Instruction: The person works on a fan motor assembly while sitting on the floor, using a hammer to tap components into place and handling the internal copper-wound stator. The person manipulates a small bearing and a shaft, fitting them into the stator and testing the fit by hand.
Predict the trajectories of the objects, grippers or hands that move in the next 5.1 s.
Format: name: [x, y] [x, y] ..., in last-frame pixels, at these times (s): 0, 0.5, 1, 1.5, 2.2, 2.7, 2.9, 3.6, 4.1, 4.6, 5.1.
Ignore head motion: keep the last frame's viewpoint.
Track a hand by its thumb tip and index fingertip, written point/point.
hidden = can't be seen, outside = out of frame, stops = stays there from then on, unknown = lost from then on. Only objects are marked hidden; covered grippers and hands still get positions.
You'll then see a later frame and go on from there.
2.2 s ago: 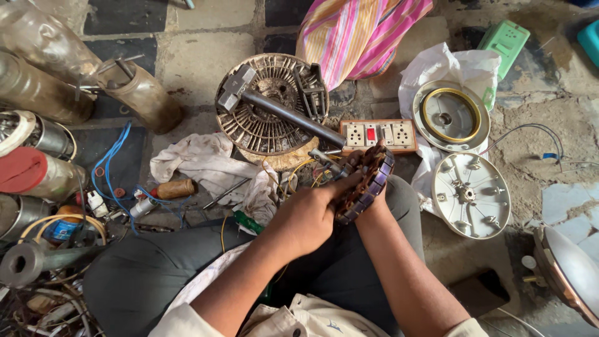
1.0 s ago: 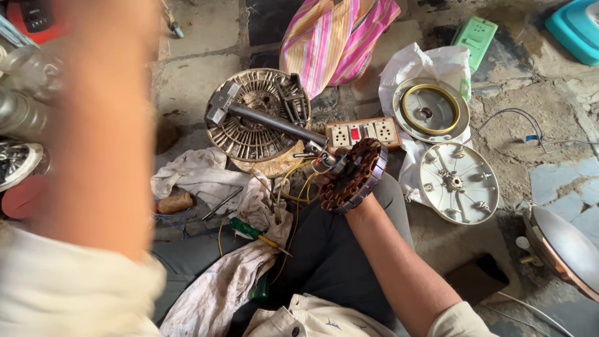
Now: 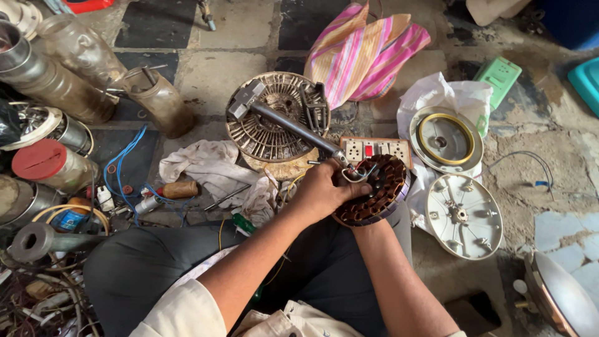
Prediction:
copper-wound fan stator with shaft: [373, 190] [357, 193] [191, 166] [190, 162] [190, 160] [187, 164] [188, 164] [191, 166] [189, 164] [190, 162] [178, 159]
thin metal punch rod: [226, 197] [226, 197] [226, 197] [226, 197] [219, 217] [227, 163] [207, 127] [191, 136] [184, 141] [189, 130] [191, 132]
left hand: [368, 190]/[352, 177] [350, 277]/[332, 218] [157, 145]/[163, 144] [170, 139]/[178, 142] [172, 137]/[177, 139] [173, 140]/[179, 139] [174, 140]/[180, 139] [177, 141]/[183, 141] [176, 140]/[181, 140] [176, 139]/[180, 139] [188, 154]/[177, 138]
right hand: [358, 163]/[349, 163] [353, 170]/[335, 173] [223, 156]/[213, 159] [202, 160]/[202, 164] [214, 217]/[206, 206] [203, 167]/[204, 164] [185, 132]/[185, 125] [175, 137]/[176, 130] [171, 143]/[172, 136] [171, 134]/[175, 129] [175, 136]/[181, 133]

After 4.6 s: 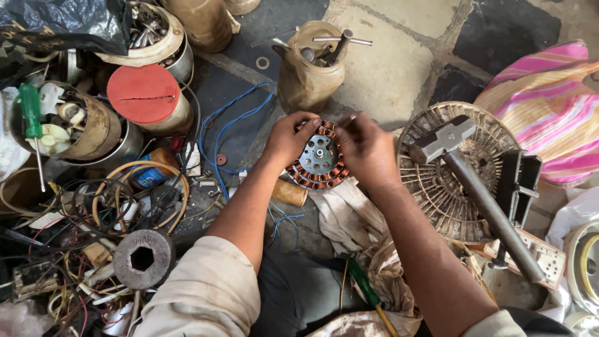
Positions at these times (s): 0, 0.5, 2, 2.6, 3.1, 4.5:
steel sledge hammer: [462, 173] [462, 173] [398, 145] [475, 108] [450, 152] [422, 147]
thin metal punch rod: [344, 124] [344, 126] [336, 142] [337, 140] hidden [350, 130]
left hand: [318, 123]/[317, 120] [336, 155]/[332, 131] [334, 151]/[325, 141] [338, 150]/[331, 136] [351, 151]/[343, 142] [352, 143]/[337, 134]
right hand: [338, 131]/[344, 125] [338, 132]/[345, 130] [400, 155]/[397, 162] [468, 124]/[455, 134] [445, 156]/[440, 175] [420, 154]/[412, 157]

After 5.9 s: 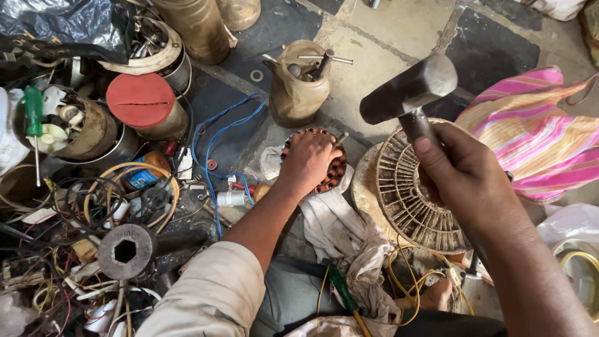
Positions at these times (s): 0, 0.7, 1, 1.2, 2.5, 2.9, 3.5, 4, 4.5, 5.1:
copper-wound fan stator with shaft: [314, 161] [316, 167] [315, 162] [309, 157] [311, 157] [307, 158] [310, 164] [313, 182] [312, 183] [317, 180]
steel sledge hammer: [421, 134] [402, 138] [419, 138] [412, 132] [438, 108] [453, 100] [462, 209] [456, 212] stops
thin metal punch rod: [340, 141] [341, 151] [341, 144] [329, 140] [333, 135] [331, 138] [303, 125] [278, 142] [272, 137] [275, 137]
left hand: [339, 153]/[329, 145] [339, 156]/[334, 144] [340, 155]/[332, 146] [335, 150]/[327, 137] [334, 148]/[325, 144] [332, 149]/[323, 143] [319, 135]/[307, 131] [304, 141]/[327, 144] [304, 134]/[319, 149] [309, 135]/[328, 151]
right hand: [418, 143]/[410, 147] [401, 140]/[399, 146] [410, 144]/[412, 148] [409, 138]/[411, 146] [420, 127]/[416, 134] [441, 119]/[441, 127] [450, 210]/[470, 196] [445, 215]/[465, 194] [362, 208]/[368, 185] [343, 209]/[355, 187]

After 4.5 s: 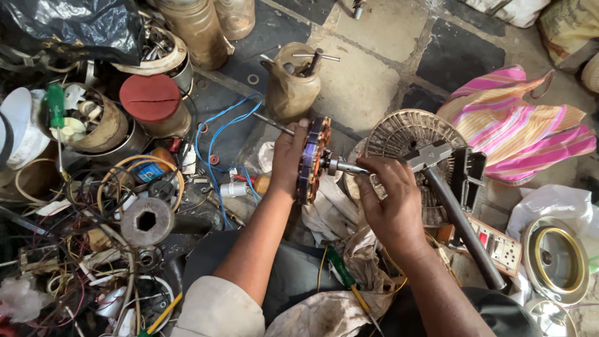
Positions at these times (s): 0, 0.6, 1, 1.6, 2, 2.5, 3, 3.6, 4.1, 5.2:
copper-wound fan stator with shaft: [314, 161] [317, 160] [325, 160] [324, 145] [325, 128] [334, 119] [317, 133] [316, 140] [317, 140] [309, 139]
thin metal punch rod: [274, 124] [277, 124] [281, 118] [259, 87] [265, 95] [290, 92] [293, 99] [299, 123] [303, 136] [306, 132]
left hand: [303, 119]/[317, 132] [308, 120]/[326, 135] [314, 120]/[317, 137] [289, 93]/[286, 97] [282, 90]/[275, 91] [296, 106]/[291, 104] [311, 106]/[298, 97] [316, 130]/[303, 125] [320, 140]/[310, 138] [313, 136]/[306, 133]
right hand: [359, 178]/[364, 156] [343, 183]/[352, 161] [355, 165]/[365, 137] [345, 146]/[340, 139] [349, 118]/[339, 122] [358, 111]/[348, 117] [334, 147]/[331, 134] [327, 160]/[329, 143] [329, 157]/[329, 143] [329, 142]/[334, 114]

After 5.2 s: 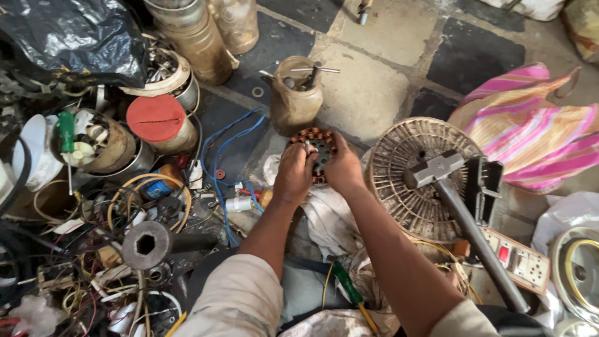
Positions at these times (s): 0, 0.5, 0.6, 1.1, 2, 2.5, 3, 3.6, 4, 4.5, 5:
copper-wound fan stator with shaft: [314, 155] [324, 160] [324, 159] [323, 161] [325, 161] [324, 162] [322, 163] [323, 162] [320, 165] stops
steel sledge hammer: [453, 200] [453, 200] [453, 200] [453, 200] [453, 200] [453, 200] [453, 200] [453, 200] [452, 203] [411, 137] [380, 90]
thin metal punch rod: [309, 149] [297, 144] [299, 144] [306, 133] [326, 135] [320, 136] [315, 135] [322, 132] [320, 135] [323, 136] [326, 144]
left hand: [316, 153]/[309, 150] [315, 144]/[307, 144] [315, 145]/[307, 146] [322, 135]/[316, 134] [334, 143]/[324, 139] [330, 143]/[319, 137] [328, 140]/[320, 137] [331, 142]/[320, 138] [330, 145]/[318, 140] [331, 147]/[320, 142] [333, 152]/[323, 144]
right hand: [334, 157]/[338, 130] [335, 172]/[354, 157] [334, 171]/[354, 157] [332, 172]/[353, 157] [333, 173]/[354, 157] [333, 173]/[352, 156] [333, 186]/[353, 158] [357, 188]/[365, 157] [428, 201]/[452, 176] [403, 144]/[405, 145] [372, 97]/[376, 99]

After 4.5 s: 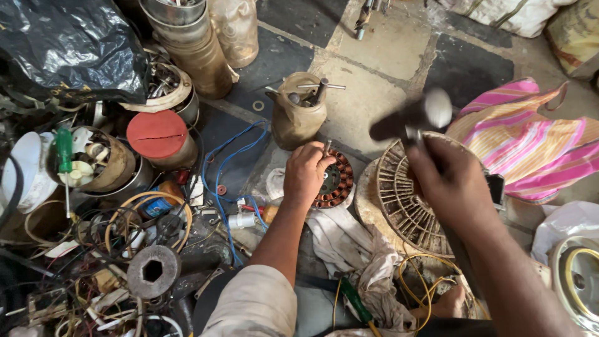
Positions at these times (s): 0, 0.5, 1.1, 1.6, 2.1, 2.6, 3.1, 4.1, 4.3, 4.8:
copper-wound fan stator with shaft: [325, 179] [326, 181] [323, 174] [303, 167] [312, 169] [313, 168] [315, 168] [309, 170] [309, 183] [323, 184]
steel sledge hammer: [419, 152] [392, 107] [451, 207] [457, 214] stops
thin metal punch rod: [327, 149] [330, 156] [313, 141] [268, 147] [270, 145] [274, 148] [276, 144] [270, 140] [262, 140] [260, 141]
left hand: [335, 159]/[324, 154] [337, 164]/[327, 156] [322, 152]/[314, 150] [285, 145]/[307, 148] [289, 144]/[302, 156] [291, 145]/[307, 152] [294, 143]/[312, 149] [294, 141]/[321, 126] [283, 146]/[317, 147] [286, 151]/[304, 159]
right hand: [412, 159]/[412, 160] [384, 114]/[386, 115] [438, 204]/[453, 183] [387, 211]/[398, 186] [356, 192]/[358, 179] [344, 186]/[348, 178] [377, 162]/[368, 166] [352, 200]/[355, 192] [354, 204]/[346, 188] [349, 205]/[337, 219]

